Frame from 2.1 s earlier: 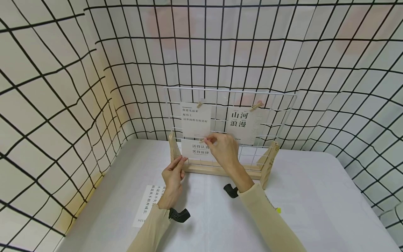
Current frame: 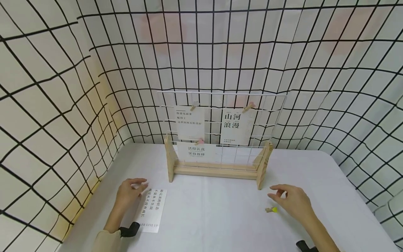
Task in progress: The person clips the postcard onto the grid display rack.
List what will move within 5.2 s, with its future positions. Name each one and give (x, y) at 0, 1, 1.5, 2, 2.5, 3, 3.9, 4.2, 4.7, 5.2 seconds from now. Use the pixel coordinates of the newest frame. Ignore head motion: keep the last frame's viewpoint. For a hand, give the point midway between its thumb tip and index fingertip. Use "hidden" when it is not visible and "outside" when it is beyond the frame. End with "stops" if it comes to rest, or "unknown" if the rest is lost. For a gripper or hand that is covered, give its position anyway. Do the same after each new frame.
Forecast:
white postcard with three lines of text: (151, 210) (151, 210) (153, 212) (158, 209) (168, 210) (184, 196) (220, 168) (229, 164) (239, 160) (238, 156)
wooden clip with yellow decoration: (271, 209) (269, 209) (268, 207) (267, 204) (266, 205) (265, 201) (262, 194) (262, 193) (266, 187) (259, 165)
left hand: (149, 183) (148, 193) (148, 193) (150, 189) (157, 189) (166, 183) (200, 173) (209, 171) (219, 168) (220, 166)
right hand: (271, 191) (271, 210) (269, 206) (269, 202) (269, 205) (269, 199) (265, 194) (266, 192) (269, 187) (264, 167)

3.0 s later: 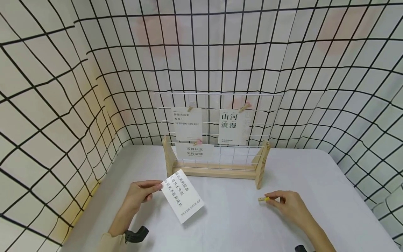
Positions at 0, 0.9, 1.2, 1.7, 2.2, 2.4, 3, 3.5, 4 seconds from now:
white postcard with three lines of text: (183, 196) (218, 168) (227, 164) (236, 160) (235, 156) stops
wooden clip with yellow decoration: (264, 200) (260, 193) (260, 192) (263, 186) (257, 165) (250, 153) (242, 146) stops
left hand: (165, 184) (199, 173) (208, 171) (218, 168) (218, 166) stops
right hand: (268, 198) (264, 193) (265, 192) (268, 186) (263, 166) (257, 156) (249, 146) (246, 145) (246, 144)

